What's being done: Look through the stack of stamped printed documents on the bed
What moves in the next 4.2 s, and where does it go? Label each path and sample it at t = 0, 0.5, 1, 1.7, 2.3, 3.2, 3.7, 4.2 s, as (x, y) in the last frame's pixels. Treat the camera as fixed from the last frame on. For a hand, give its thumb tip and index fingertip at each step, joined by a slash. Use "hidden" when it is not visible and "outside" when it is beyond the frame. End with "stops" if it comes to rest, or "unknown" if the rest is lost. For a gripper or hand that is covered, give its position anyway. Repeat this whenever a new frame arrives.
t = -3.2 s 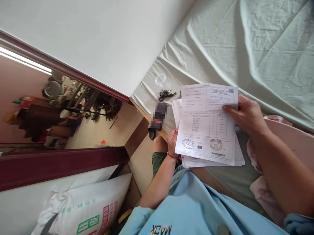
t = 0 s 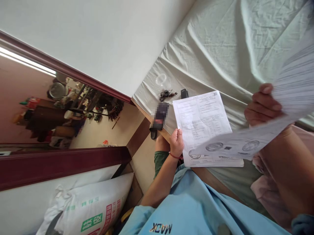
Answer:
stack of stamped printed documents: (204, 127) (206, 129) (205, 131) (209, 130) (208, 130) (205, 129) (209, 133) (213, 137)
stamped printed sheet: hidden (265, 144) (214, 126) (211, 128) (209, 130) (205, 129) (209, 133) (213, 137)
left hand: (181, 128)/(180, 138) (181, 128)/(180, 138) (181, 128)/(181, 137) (180, 129)/(182, 137) (179, 129)/(182, 137) (178, 131)/(180, 137) (178, 128)/(182, 125) (184, 123)/(185, 121)

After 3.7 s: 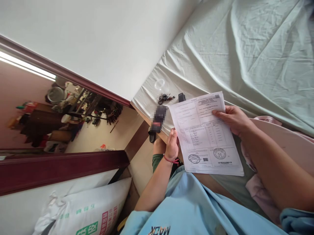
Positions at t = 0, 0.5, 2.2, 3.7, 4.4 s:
stack of stamped printed documents: (205, 134) (209, 138) (213, 139) (210, 128) (204, 126)
stamped printed sheet: (205, 134) (209, 138) (213, 139) (210, 128) (206, 126)
left hand: (176, 129)/(180, 127) (181, 125)/(183, 123) (182, 115)/(180, 117) (179, 132)/(185, 133) (177, 130)/(178, 135)
right hand: (210, 112)/(209, 113) (218, 102)/(213, 107) (221, 107)/(222, 116) (225, 100)/(223, 107) (219, 109)/(216, 106)

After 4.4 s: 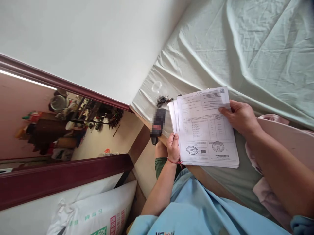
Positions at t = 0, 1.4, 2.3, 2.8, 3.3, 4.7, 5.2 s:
stamped printed sheet: (207, 127) (212, 121) (212, 122) (212, 121) (212, 121) (213, 125) (212, 125)
left hand: (177, 133)/(179, 138) (175, 138)/(171, 133) (156, 160)/(158, 159) (156, 166)/(157, 172) (157, 162)/(158, 159) unknown
right hand: (220, 109)/(216, 106) (229, 104)/(222, 103) (227, 105)/(220, 103) (227, 105)/(220, 103) (227, 105)/(220, 103) (226, 107)/(223, 106) (225, 108)/(227, 107)

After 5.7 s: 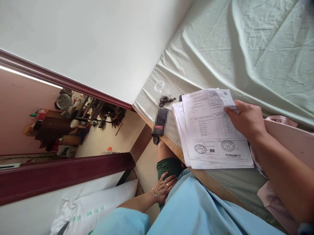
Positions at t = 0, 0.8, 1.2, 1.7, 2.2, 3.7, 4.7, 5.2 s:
stamped printed sheet: (216, 127) (218, 114) (223, 111) (234, 113) hidden (211, 134) (214, 153) (216, 137)
right hand: (227, 109)/(226, 110) (238, 103)/(238, 101) (241, 102)/(240, 92) (237, 102)/(239, 95) unknown

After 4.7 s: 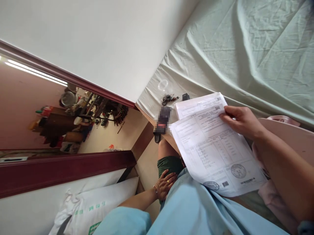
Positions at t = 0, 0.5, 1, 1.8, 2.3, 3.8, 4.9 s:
stack of stamped printed documents: (209, 121) (209, 121) (209, 121) (209, 121) (209, 121) (209, 121) (219, 129)
stamped printed sheet: (216, 151) (218, 136) (217, 134) (217, 134) (218, 135) (218, 135) (223, 132)
left hand: (171, 188)/(178, 180) (171, 189)/(177, 183) (172, 190)/(177, 182) (172, 191)/(180, 185) (173, 183)/(177, 178) (194, 138)/(191, 144) (195, 136)/(194, 142)
right hand: (221, 116)/(226, 121) (229, 107)/(228, 108) (230, 106)/(229, 108) (229, 108)/(231, 96) (230, 108)/(229, 105) (229, 107)/(229, 104) (234, 103)/(233, 103)

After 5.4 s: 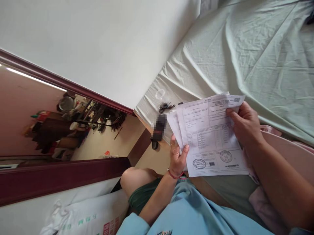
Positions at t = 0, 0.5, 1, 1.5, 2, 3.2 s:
stamped printed sheet: (215, 136) (208, 141) (213, 141) (214, 141) (214, 142) (211, 138)
right hand: (226, 109)/(227, 105) (220, 116)/(219, 115) (224, 116)/(223, 116) (226, 115)/(225, 114) (224, 115)/(223, 115) (226, 111)/(227, 113)

